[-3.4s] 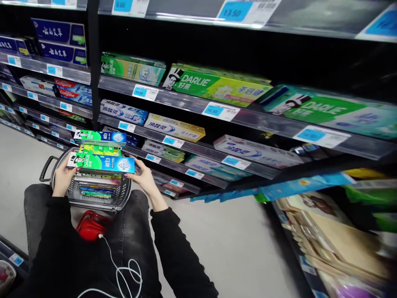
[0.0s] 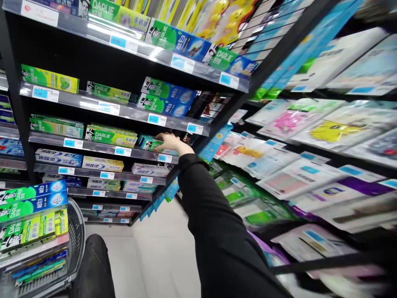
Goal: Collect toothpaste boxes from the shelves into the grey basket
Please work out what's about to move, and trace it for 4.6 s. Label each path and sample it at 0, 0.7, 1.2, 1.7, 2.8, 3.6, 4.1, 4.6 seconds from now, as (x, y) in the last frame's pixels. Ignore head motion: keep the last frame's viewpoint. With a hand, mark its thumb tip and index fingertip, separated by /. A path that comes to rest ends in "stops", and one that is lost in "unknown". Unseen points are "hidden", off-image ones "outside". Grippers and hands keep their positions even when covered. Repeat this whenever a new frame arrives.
teal and green Darlie toothpaste box: (155, 144) (151, 172) (72, 260) (62, 239) (73, 255) (40, 265) (45, 240) (32, 226)
right hand: (156, 150)/(155, 138) (148, 174)/(140, 166) (80, 289)/(73, 233) (97, 231)/(95, 215) (93, 219)/(84, 210) (66, 268)/(68, 237) (74, 231)/(79, 218) (61, 214)/(61, 213)

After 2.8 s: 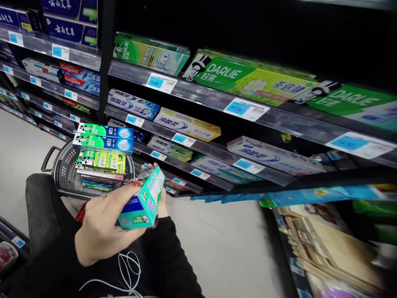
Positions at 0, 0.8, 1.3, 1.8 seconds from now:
teal and green Darlie toothpaste box: (143, 199) (114, 189) (113, 173) (101, 158)
left hand: (144, 213)/(144, 186) (82, 171)/(78, 153) (80, 168)/(78, 157) (75, 153)/(73, 157)
right hand: (157, 175)/(146, 163) (148, 212)/(161, 188) (143, 179)/(148, 169) (125, 158)/(124, 157)

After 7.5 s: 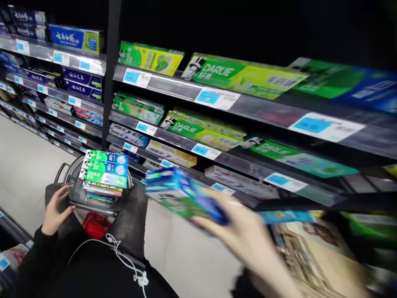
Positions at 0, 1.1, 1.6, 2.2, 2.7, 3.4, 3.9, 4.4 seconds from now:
blue and green Darlie toothpaste box: hidden (106, 213) (121, 257) (99, 226) (92, 219) (104, 206) (95, 172) (96, 171)
left hand: (71, 205)/(65, 185) (73, 222)/(68, 204) (140, 296)/(112, 244) (86, 283)/(72, 226) (41, 218)/(61, 199) (79, 231)/(74, 208) (93, 191)/(85, 188) (97, 190)/(87, 185)

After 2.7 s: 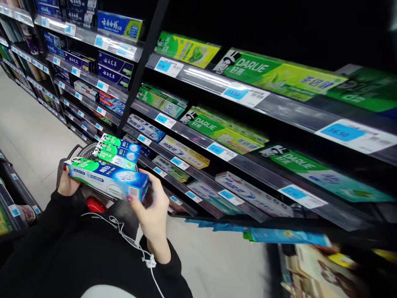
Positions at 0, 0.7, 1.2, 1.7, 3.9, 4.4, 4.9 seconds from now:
blue and green Darlie toothpaste box: (107, 178) (114, 175) (108, 147) (108, 147) (116, 141) stops
blue and green Darlie toothpaste box: (371, 88) (371, 88) hidden hidden outside outside (191, 188)
left hand: (67, 165)/(81, 160) (91, 189)/(89, 172) (106, 166)/(100, 161) (109, 166)/(101, 160) unknown
right hand: (129, 191)/(139, 172) (140, 179)/(138, 163) (123, 135)/(112, 134) (119, 135)/(110, 133) (393, 82)/outside outside (206, 197)/(204, 177)

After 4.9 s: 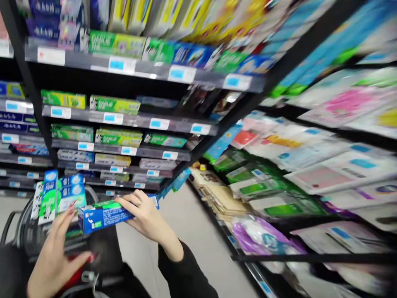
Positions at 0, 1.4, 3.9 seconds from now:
blue and green Darlie toothpaste box: (48, 197) (48, 197) (50, 207)
blue and green Darlie toothpaste box: (117, 213) (83, 253) (63, 202)
left hand: (79, 256)/(68, 224) (43, 257)/(54, 263) (46, 202)/(45, 194)
right hand: (128, 210)/(118, 198) (107, 222)/(110, 233) (65, 192)/(69, 197)

